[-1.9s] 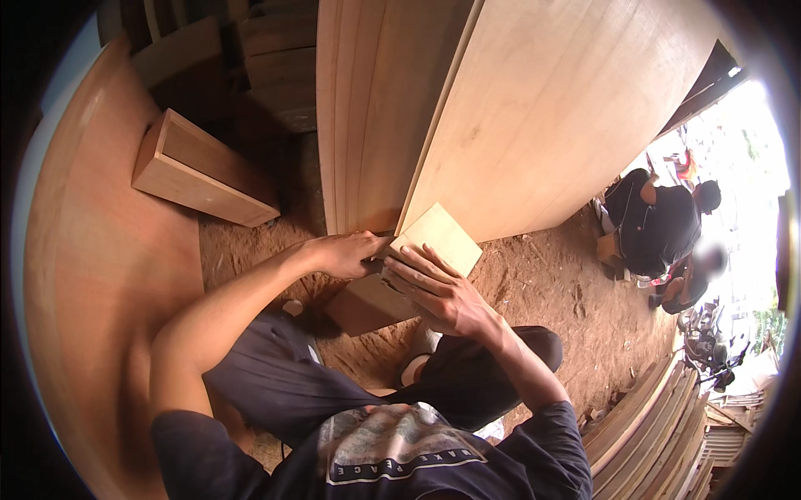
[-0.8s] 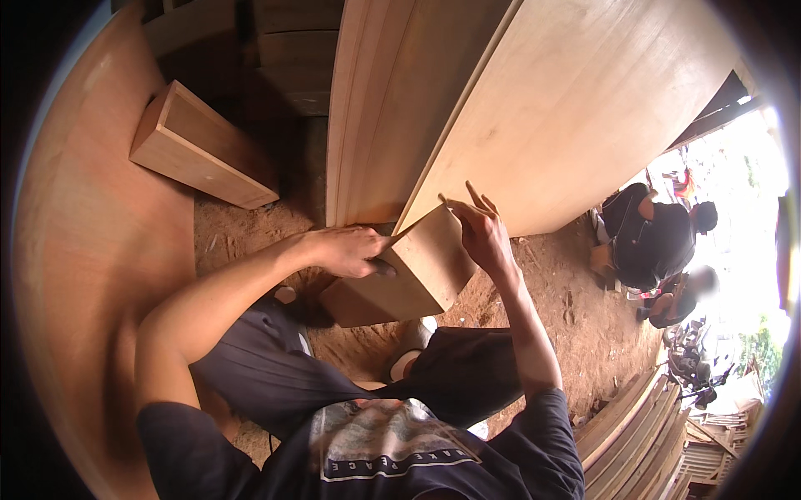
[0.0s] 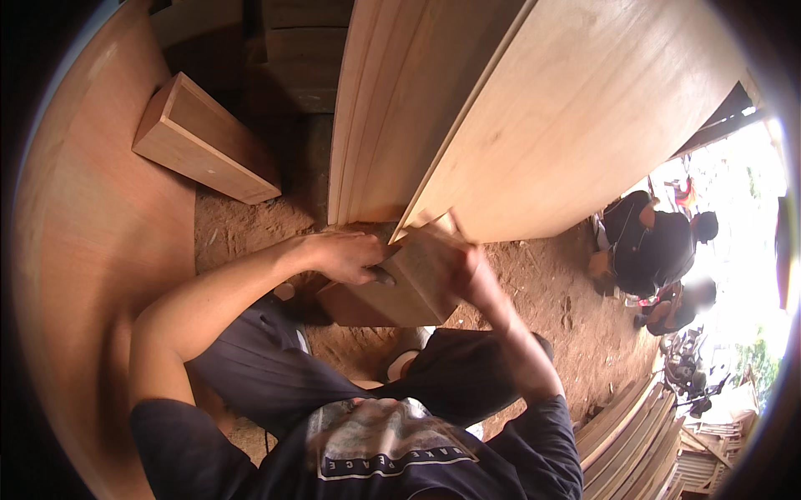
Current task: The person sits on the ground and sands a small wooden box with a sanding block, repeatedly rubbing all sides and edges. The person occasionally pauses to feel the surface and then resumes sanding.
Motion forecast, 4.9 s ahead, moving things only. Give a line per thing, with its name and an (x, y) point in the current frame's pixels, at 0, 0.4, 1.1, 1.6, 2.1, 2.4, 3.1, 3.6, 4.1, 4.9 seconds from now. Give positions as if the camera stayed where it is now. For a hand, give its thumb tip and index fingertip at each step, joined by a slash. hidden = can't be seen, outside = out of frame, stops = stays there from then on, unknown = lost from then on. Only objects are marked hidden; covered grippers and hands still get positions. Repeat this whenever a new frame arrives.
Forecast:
small wooden box: (400, 280) (409, 278) (407, 281) (400, 275) (408, 259) (396, 270) (396, 270) (395, 275) (395, 277) (400, 272)
folded piece of sandpaper: (414, 234) (459, 201) (411, 235) (425, 216) (382, 252) (433, 204) (428, 215) (403, 231) (386, 237) (442, 213)
left hand: (395, 285)/(378, 266) (394, 284)/(380, 262) (379, 284)/(370, 263) (366, 277)/(374, 252) (332, 266)/(360, 244) (358, 272)/(384, 238) (361, 273)/(380, 242) (349, 275)/(363, 260) (355, 281)/(364, 254) (362, 279)/(374, 248)
right hand: (436, 247)/(421, 227) (471, 219)/(453, 195) (426, 274)/(407, 244) (433, 258)/(419, 224) (382, 303)/(361, 273) (432, 243)/(424, 212) (439, 252)/(426, 214) (408, 273)/(389, 234) (414, 272)/(397, 235) (448, 263)/(436, 217)

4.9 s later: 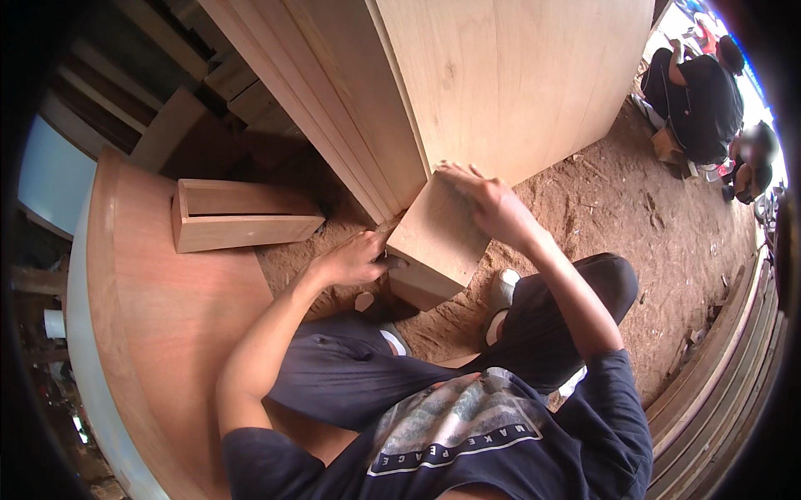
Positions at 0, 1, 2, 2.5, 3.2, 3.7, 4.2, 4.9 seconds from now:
small wooden box: (436, 244) (441, 222) (434, 230) (430, 238) stops
folded piece of sandpaper: (444, 170) (406, 221) (418, 270) (471, 207) (481, 193) (474, 202) (469, 218) (483, 218)
left hand: (400, 266)/(402, 232) (394, 265)/(398, 233) (389, 257)/(399, 227) (387, 260)/(394, 237) (393, 264)/(394, 243) stops
right hand: (476, 215)/(441, 177) (444, 259)/(413, 216) (471, 291)/(435, 258) (497, 251)/(470, 218) (481, 231)/(486, 186) (461, 264)/(476, 206) (464, 274)/(478, 222) (519, 250)/(491, 219)

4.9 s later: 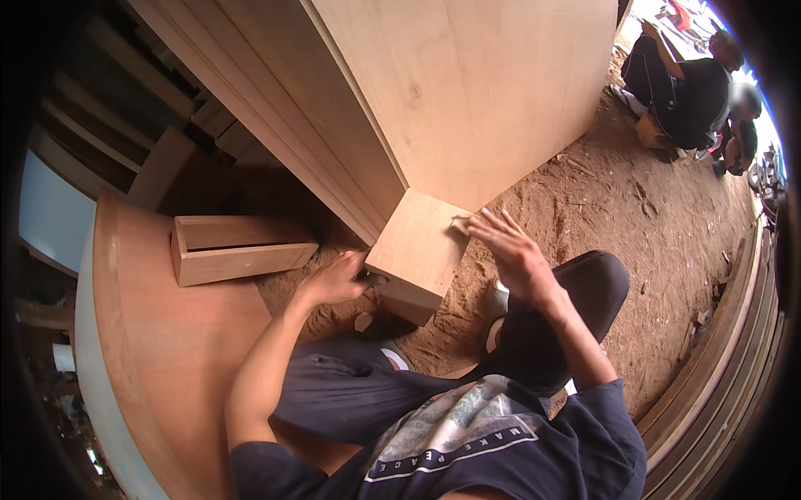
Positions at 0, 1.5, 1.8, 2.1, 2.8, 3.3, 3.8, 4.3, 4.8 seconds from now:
small wooden box: (417, 254) (419, 250) (423, 247) (425, 242) (421, 249) (421, 238) (413, 255) stops
folded piece of sandpaper: (462, 225) (437, 247) (427, 279) (422, 276) (443, 208) (396, 261) (416, 235) (451, 194) (438, 207)
left hand: (379, 282)/(377, 260) (384, 277)/(386, 245) (378, 275)/(386, 243) (383, 274)/(385, 249) (381, 271)/(387, 248) (379, 272)/(382, 250) (379, 277)/(380, 255) (382, 277)/(384, 253) (377, 278)/(383, 248)
right hand: (502, 252)/(470, 225) (491, 262)/(447, 245) (488, 275)/(443, 263) (474, 304)/(428, 282) (447, 259)/(449, 211) (413, 326)/(407, 262) (432, 288)/(425, 233) (453, 233)/(454, 190) (443, 252)/(446, 206)

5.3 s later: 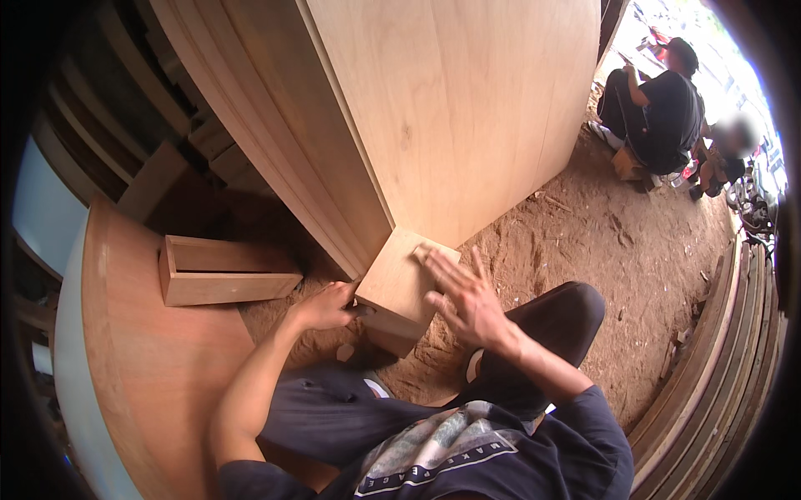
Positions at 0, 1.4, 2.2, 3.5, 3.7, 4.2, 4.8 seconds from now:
folded piece of sandpaper: (422, 252) (406, 261) (409, 262) (383, 310) (430, 249) (441, 239) (410, 294)
right hand: (427, 299)/(428, 255) (411, 315)/(415, 262) (415, 312)/(415, 260) (411, 351)/(396, 303) (437, 290)/(433, 252) (449, 275)/(443, 243) (429, 333)/(419, 299)

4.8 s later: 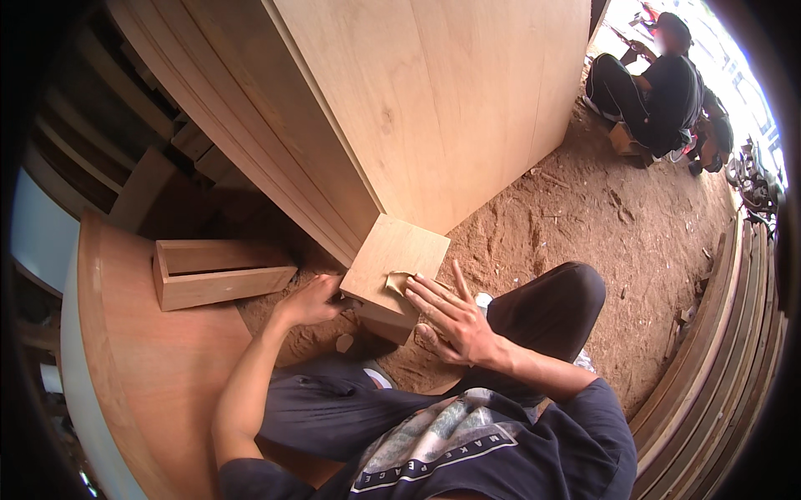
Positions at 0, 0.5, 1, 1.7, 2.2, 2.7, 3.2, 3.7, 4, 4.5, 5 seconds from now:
small wooden box: (390, 271) (384, 275) (385, 276) (387, 275) (392, 276) (400, 267) (387, 285) (386, 289) (391, 288) (403, 265) (395, 297)
folded piece of sandpaper: (398, 284) (392, 244) (399, 219) (404, 220) (373, 259) (358, 277) (363, 232) (357, 226) (366, 210) (328, 282) (350, 238)
left hand: (355, 305)/(357, 284) (352, 304)/(354, 281) (353, 302)/(356, 281) (357, 303)/(357, 279) (358, 303)/(361, 270) (359, 302)/(358, 279) (357, 306)/(355, 287) (363, 308)/(362, 285) (365, 305)/(364, 281) (366, 308)/(364, 285) (377, 304)/(372, 287)
right hand: (421, 323)/(407, 288) (405, 295)/(403, 242) (394, 274)/(405, 217) (404, 269)/(401, 223) (393, 314)/(381, 260) (387, 339)/(367, 280) (376, 290)/(372, 230) (371, 281)/(367, 226) (372, 263)/(371, 210) (363, 347)/(342, 285) (374, 290)/(364, 241)

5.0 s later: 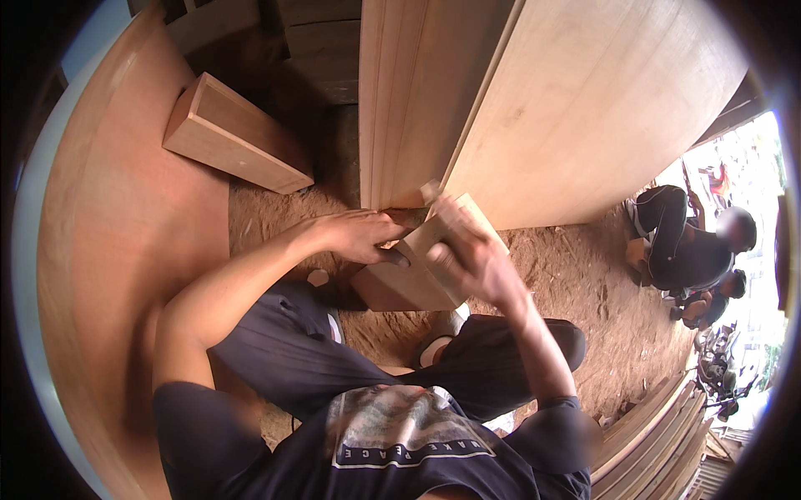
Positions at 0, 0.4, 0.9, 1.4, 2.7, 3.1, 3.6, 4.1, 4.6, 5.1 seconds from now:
small wooden box: (419, 267) (423, 263) (423, 261) (429, 251) (434, 261) (434, 271) (426, 272) (411, 272) stops
folded piece of sandpaper: (432, 192) (450, 189) (459, 177) (472, 195) (479, 236) (508, 236) (506, 237) (456, 270) (434, 296) (474, 273)
left hand: (403, 265)/(400, 246) (409, 267)/(403, 248) (406, 264)/(403, 242) (398, 262)/(403, 235) (411, 258)/(426, 204) (426, 329)/(461, 266) (412, 341)/(450, 278) (422, 249)/(440, 205) (431, 245)/(440, 207) (441, 230)/(450, 204)
right hand: (429, 254)/(439, 203) (449, 245)/(455, 195) (444, 229)/(460, 182) (467, 225)/(479, 194) (494, 242)/(494, 233) (521, 240)/(516, 237) (514, 249)/(509, 234) (455, 297)/(459, 265) (449, 328)/(436, 288) (482, 304)/(473, 265)

